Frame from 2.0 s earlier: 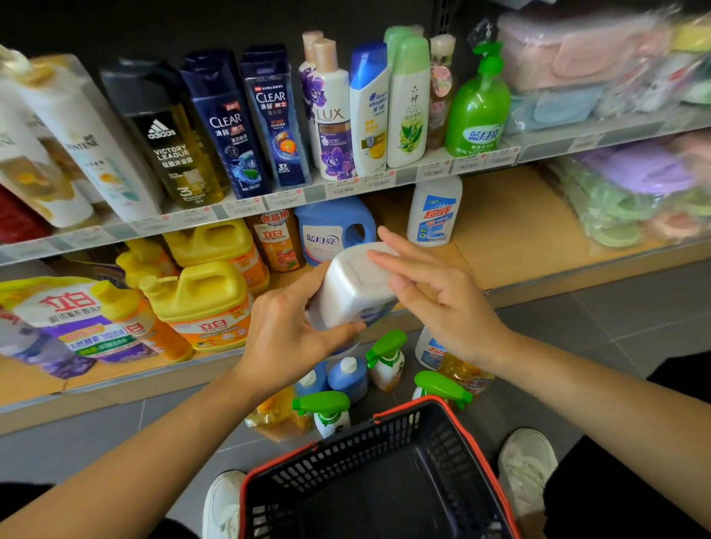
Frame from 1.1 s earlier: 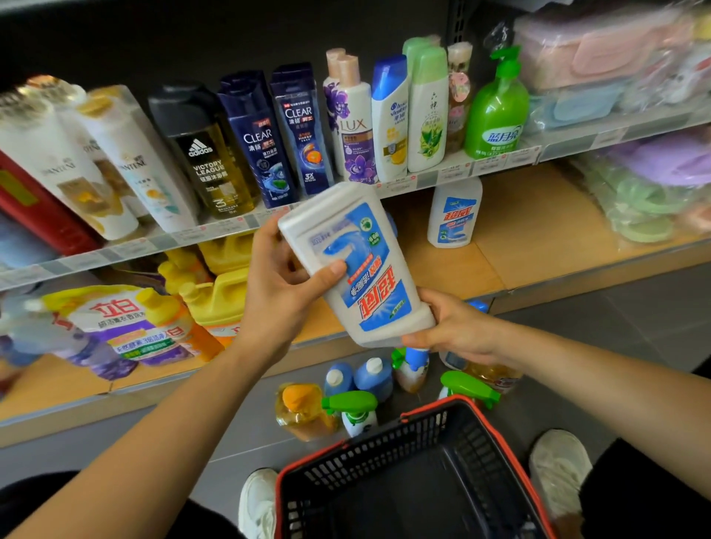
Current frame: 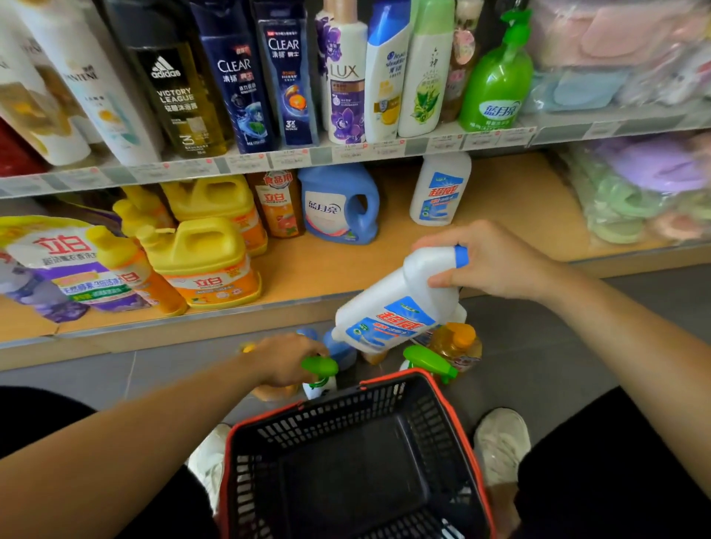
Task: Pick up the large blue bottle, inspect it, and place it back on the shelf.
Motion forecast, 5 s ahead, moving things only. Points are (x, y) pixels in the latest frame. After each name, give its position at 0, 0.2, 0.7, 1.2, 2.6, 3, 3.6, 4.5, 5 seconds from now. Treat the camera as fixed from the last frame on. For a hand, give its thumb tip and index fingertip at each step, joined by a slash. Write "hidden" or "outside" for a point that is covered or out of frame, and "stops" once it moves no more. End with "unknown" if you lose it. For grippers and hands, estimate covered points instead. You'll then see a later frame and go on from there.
white toilet cleaner bottle with blue cap: (398, 306) (384, 330) (360, 371) (367, 370) stops
large blue laundry detergent bottle: (339, 202) (339, 202) (339, 202) (339, 202) (351, 239) (369, 248) (344, 367) (343, 344) (348, 342)
left hand: (320, 377)/(326, 360) (310, 375)/(317, 359) (307, 373)/(317, 354) (327, 357)/(319, 331) (335, 349)/(317, 341) (316, 268)/(313, 257) (310, 292)/(298, 263) (324, 259)/(309, 236) (303, 251)/(291, 239)
right hand: (430, 281)/(414, 246) (406, 313)/(385, 280) (371, 368)/(354, 346) (378, 277)/(381, 263) (362, 241)/(371, 239) (372, 240)/(397, 245) (366, 357)/(378, 336) (359, 357)/(382, 337) (341, 351)/(373, 328)

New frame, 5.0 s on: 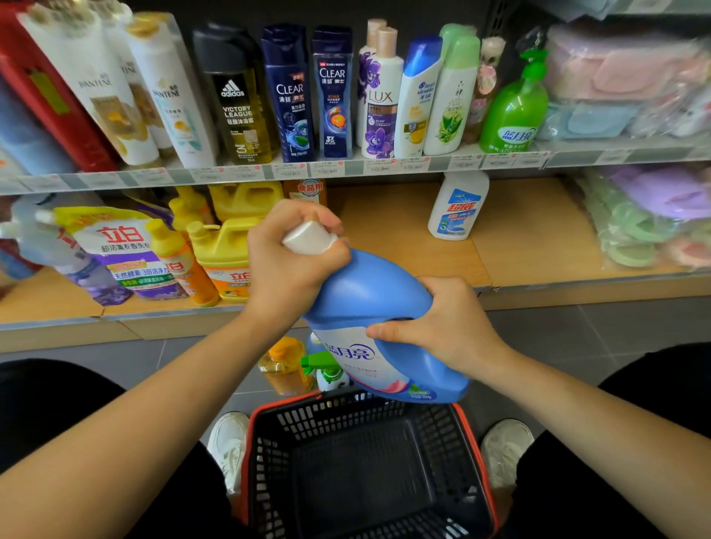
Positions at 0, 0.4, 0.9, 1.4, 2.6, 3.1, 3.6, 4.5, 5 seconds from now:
large blue laundry detergent bottle: (375, 320) (391, 309) (398, 288) (361, 297) (332, 268) (328, 272) (334, 277) (391, 300) (411, 264)
left hand: (341, 244)/(333, 232) (344, 246)/(325, 204) (404, 305)/(396, 296) (375, 273)/(371, 294) (333, 246)/(306, 250) (327, 245)/(324, 255) (339, 264)/(341, 263) (379, 296)/(371, 299) (351, 208)/(348, 197)
right hand: (368, 331)/(396, 314) (386, 294)/(415, 308) (414, 255)/(380, 267) (400, 283)/(395, 270) (382, 307)/(384, 289) (378, 309)/(361, 337) (403, 296)/(387, 313) (398, 262)/(379, 275) (408, 247)/(420, 251)

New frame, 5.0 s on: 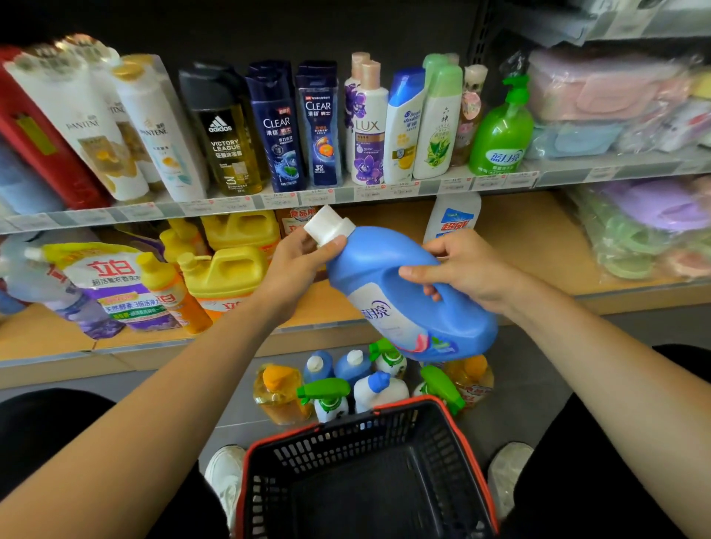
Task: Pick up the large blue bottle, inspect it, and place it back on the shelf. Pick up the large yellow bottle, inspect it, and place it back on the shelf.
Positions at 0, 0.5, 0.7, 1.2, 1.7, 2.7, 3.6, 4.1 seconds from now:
large blue laundry detergent bottle: (404, 291) (374, 264) (366, 275) (364, 266) (365, 243) (367, 234) stops
yellow-orange dish soap pump bottle: (298, 220) (298, 220) (298, 220) (298, 220) (298, 220) (292, 237) (311, 284) (357, 369)
left hand: (342, 238)/(338, 226) (351, 241)/(335, 217) (341, 253)/(328, 232) (300, 261)/(297, 237) (260, 285)/(243, 242) (266, 279)/(243, 243) (271, 266)/(252, 230) (356, 336)/(363, 308)
right hand: (400, 276)/(412, 281) (397, 278)/(402, 262) (392, 283)/(393, 269) (371, 270)/(381, 244) (361, 279)/(371, 270) (291, 250)/(319, 230) (321, 301)/(324, 254) (386, 373)/(367, 301)

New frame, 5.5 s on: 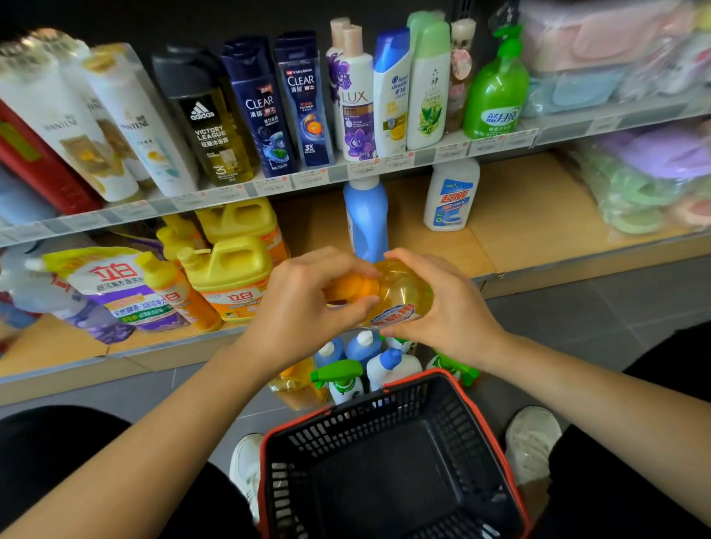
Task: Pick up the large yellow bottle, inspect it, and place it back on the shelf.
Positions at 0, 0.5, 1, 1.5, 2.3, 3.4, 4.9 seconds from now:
yellow-orange dish soap pump bottle: (391, 296) (394, 312) (394, 324) (391, 330) (387, 323) (393, 263) (387, 283)
left hand: (375, 297)/(375, 272) (364, 301)/(378, 278) (339, 264)/(349, 227) (335, 253)/(352, 229) (348, 275)/(346, 232) (359, 278)/(339, 271) (371, 288)/(367, 268)
right hand: (376, 333)/(385, 254) (380, 338)/(378, 264) (389, 320)/(385, 256) (386, 322)/(380, 261) (383, 306)/(382, 260) (423, 251)/(424, 270) (379, 313)/(388, 254)

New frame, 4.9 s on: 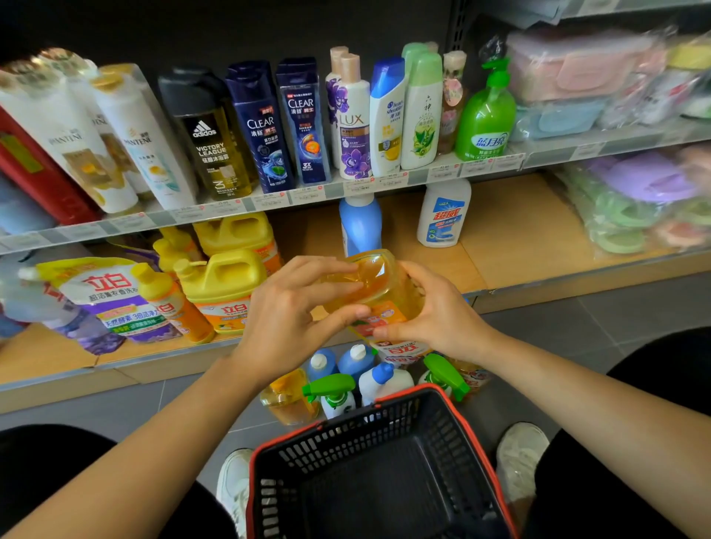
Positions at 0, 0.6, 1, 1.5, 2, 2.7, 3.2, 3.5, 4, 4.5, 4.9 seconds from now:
yellow-orange dish soap pump bottle: (380, 300) (390, 305) (397, 288) (387, 260) (334, 283) (311, 265) (311, 262) (322, 251) (323, 244) stops
white toilet cleaner bottle with blue cap: (443, 213) (443, 213) (443, 213) (443, 213) (443, 213) (443, 213) (443, 213) (443, 213) (443, 213) (443, 213) (424, 219)
left hand: (365, 303)/(360, 284) (339, 286)/(333, 255) (391, 358)/(391, 337) (340, 287)/(335, 302) (324, 256)/(310, 265) (305, 237)/(297, 228) (311, 274)/(289, 240) (333, 262)/(302, 234) (374, 264)/(363, 254) (370, 261)/(366, 270) (370, 260)/(369, 266)
right hand: (371, 328)/(381, 270) (383, 302)/(391, 253) (399, 278)/(409, 237) (423, 257)/(431, 244) (397, 336)/(396, 314) (394, 344)/(386, 324) (393, 340)/(388, 324) (388, 343)/(384, 317) (432, 254)/(437, 239) (433, 225)/(456, 209) (414, 229)/(434, 212)

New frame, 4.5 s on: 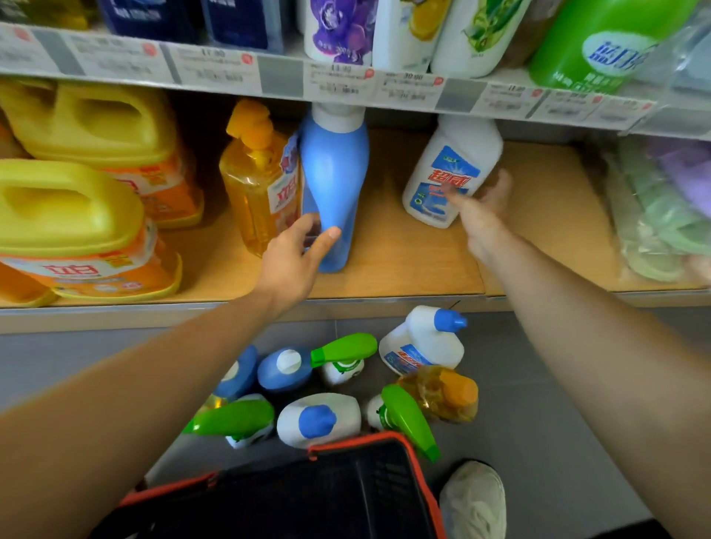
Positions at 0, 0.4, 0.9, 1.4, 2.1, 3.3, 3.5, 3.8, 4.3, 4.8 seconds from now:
white toilet cleaner bottle with blue cap: (451, 171) (431, 179) (416, 231) (373, 349) (332, 346) (406, 243) (470, 196) (431, 212) (398, 403) (424, 313)
left hand: (334, 230)/(325, 242) (334, 228)/(332, 237) (338, 223)/(333, 201) (393, 57)/(439, 18) (239, 105)/(249, 50) (371, 355)/(373, 267) (370, 386)/(366, 292) (349, 278)/(321, 192) (413, 402)/(418, 281) (348, 297)/(403, 231)
right hand: (440, 191)/(477, 174) (413, 191)/(448, 171) (413, 265)/(433, 213) (385, 365)/(392, 239) (321, 350)/(348, 236) (481, 212)/(442, 177) (553, 154)/(495, 148) (528, 205)/(498, 250) (371, 408)/(370, 309) (392, 343)/(413, 256)

